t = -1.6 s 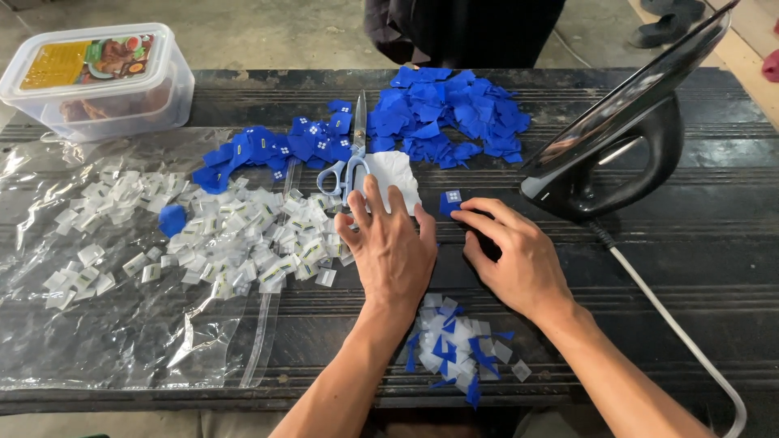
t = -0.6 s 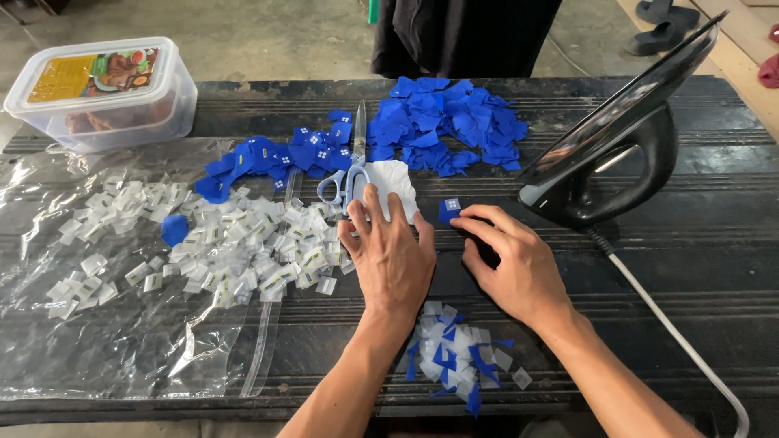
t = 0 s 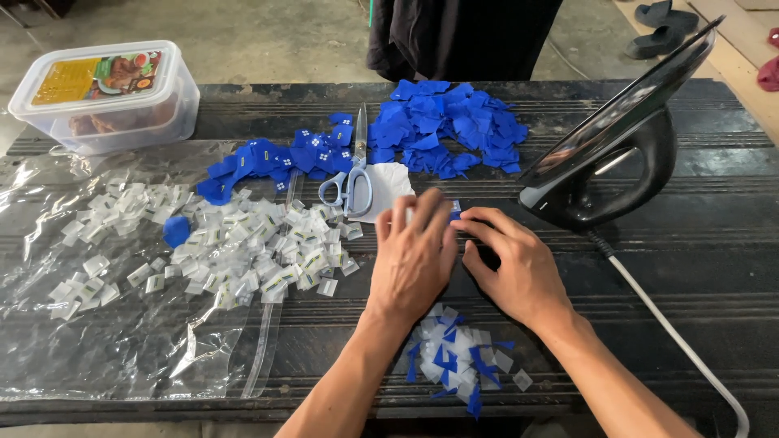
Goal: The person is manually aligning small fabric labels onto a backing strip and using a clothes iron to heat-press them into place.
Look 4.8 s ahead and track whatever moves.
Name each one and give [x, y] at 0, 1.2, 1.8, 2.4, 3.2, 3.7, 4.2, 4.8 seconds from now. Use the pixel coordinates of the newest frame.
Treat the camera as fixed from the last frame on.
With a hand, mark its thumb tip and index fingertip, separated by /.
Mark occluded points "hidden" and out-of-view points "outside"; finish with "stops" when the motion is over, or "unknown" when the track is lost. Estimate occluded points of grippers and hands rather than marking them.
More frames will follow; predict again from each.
right hand: [466, 244]/[457, 229] [467, 247]/[459, 229] [462, 245]/[457, 231] [451, 220]/[449, 189] [453, 224]/[452, 201] stops

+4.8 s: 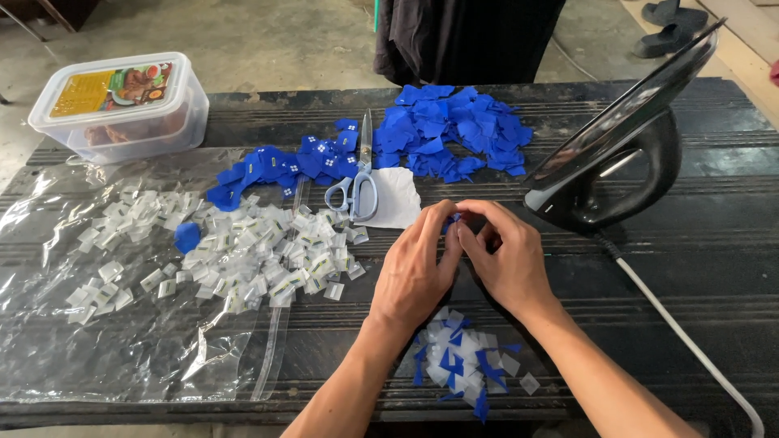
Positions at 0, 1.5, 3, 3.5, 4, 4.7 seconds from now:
left hand: [455, 229]/[461, 209] [439, 225]/[431, 191] [439, 225]/[432, 192] [439, 224]/[431, 190] stops

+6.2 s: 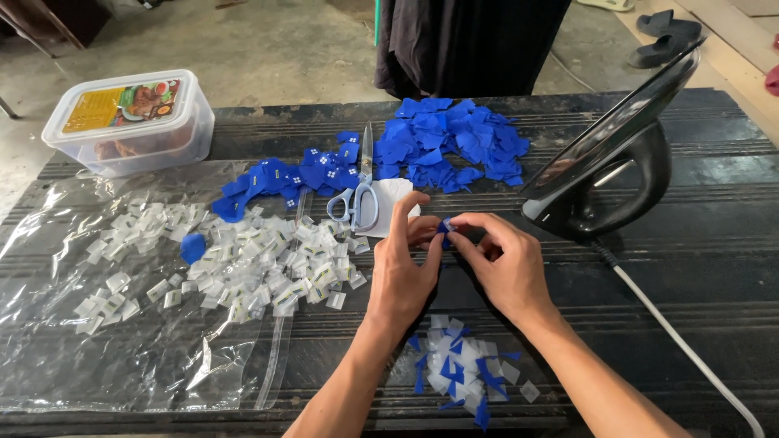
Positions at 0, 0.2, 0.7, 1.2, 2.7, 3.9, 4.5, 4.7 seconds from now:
blue fabric piece with white logo: [444, 232] [444, 233] [443, 233] [442, 234] [430, 222] [325, 156] hidden hidden
left hand: [437, 238]/[427, 196] [437, 239]/[428, 197] [437, 240]/[427, 198] [436, 241]/[426, 198] [420, 228]/[397, 193] [336, 167]/[314, 137] [343, 187]/[322, 146] [342, 184]/[321, 141]

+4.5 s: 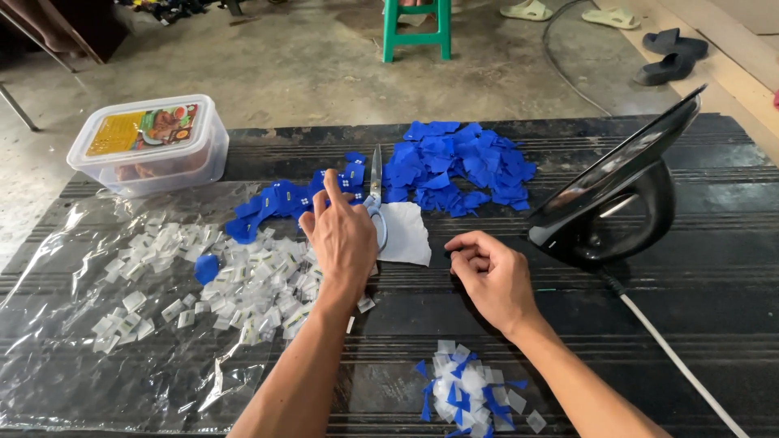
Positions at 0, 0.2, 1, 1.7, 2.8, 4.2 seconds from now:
left hand: [354, 212]/[335, 172] [353, 209]/[334, 168] [446, 212]/[442, 208] [439, 187]/[436, 175] [432, 270]/[438, 263] [416, 272]/[428, 257]
right hand: [456, 258]/[447, 249] [455, 259]/[446, 250] [457, 260]/[447, 251] [458, 258]/[449, 253] [454, 255]/[460, 242] [466, 256]/[464, 247]

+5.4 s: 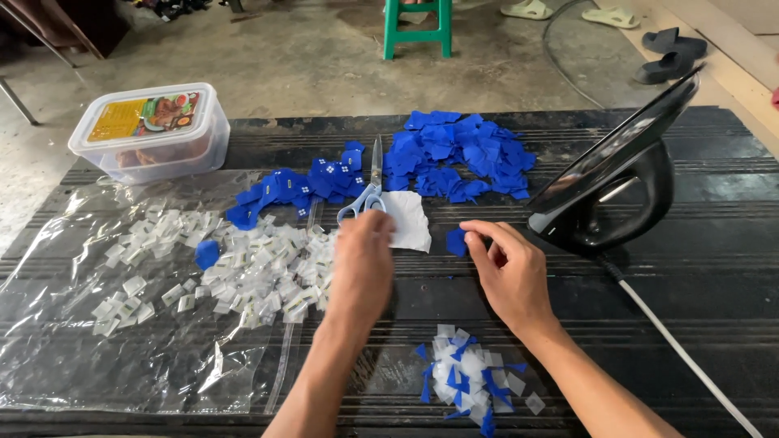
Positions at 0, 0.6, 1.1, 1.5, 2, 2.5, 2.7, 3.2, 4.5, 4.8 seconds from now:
left hand: [390, 233]/[394, 232] [458, 234]/[457, 246] [455, 235]/[458, 233] [454, 235]/[455, 233] [444, 233]/[450, 224] [451, 248]/[452, 247] [452, 247]/[453, 246] [452, 243]/[451, 243] [444, 233]/[445, 233] [435, 255]/[415, 233]

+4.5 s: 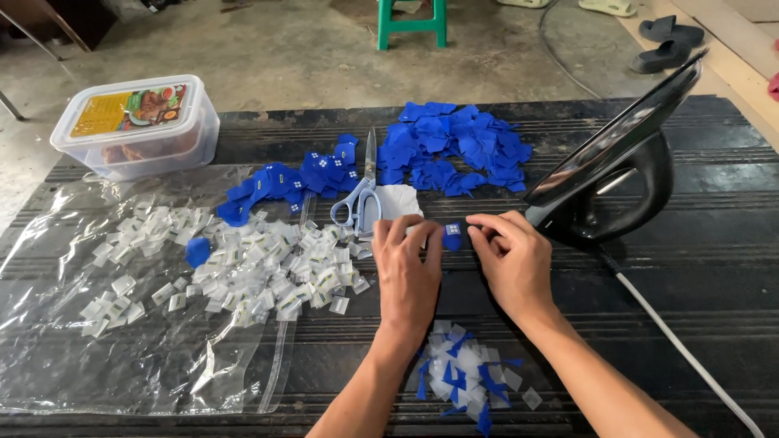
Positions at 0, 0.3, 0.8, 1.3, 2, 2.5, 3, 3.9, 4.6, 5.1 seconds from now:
white paper sheet: [394, 208] [394, 208] [399, 209] [442, 222] [462, 232] stops
black clothes iron: [610, 169] [610, 169] [610, 169] [610, 169] [610, 169] [610, 169] [610, 169] [602, 161] [576, 233] [568, 231]
left hand: [438, 229]/[439, 228] [429, 250]/[410, 228] [419, 227]/[421, 228] [455, 235]/[452, 232] [459, 250]/[445, 233] [451, 247]/[441, 235] [450, 248]/[439, 235] [452, 253]/[440, 234] stops
right hand: [473, 230]/[467, 219] [480, 233]/[470, 224] [477, 230]/[467, 216] [475, 217]/[456, 221] [482, 244]/[477, 229] [479, 245]/[477, 234] [504, 229]/[499, 231] [627, 167]/[643, 182] [518, 197]/[558, 206] [518, 214]/[552, 214]

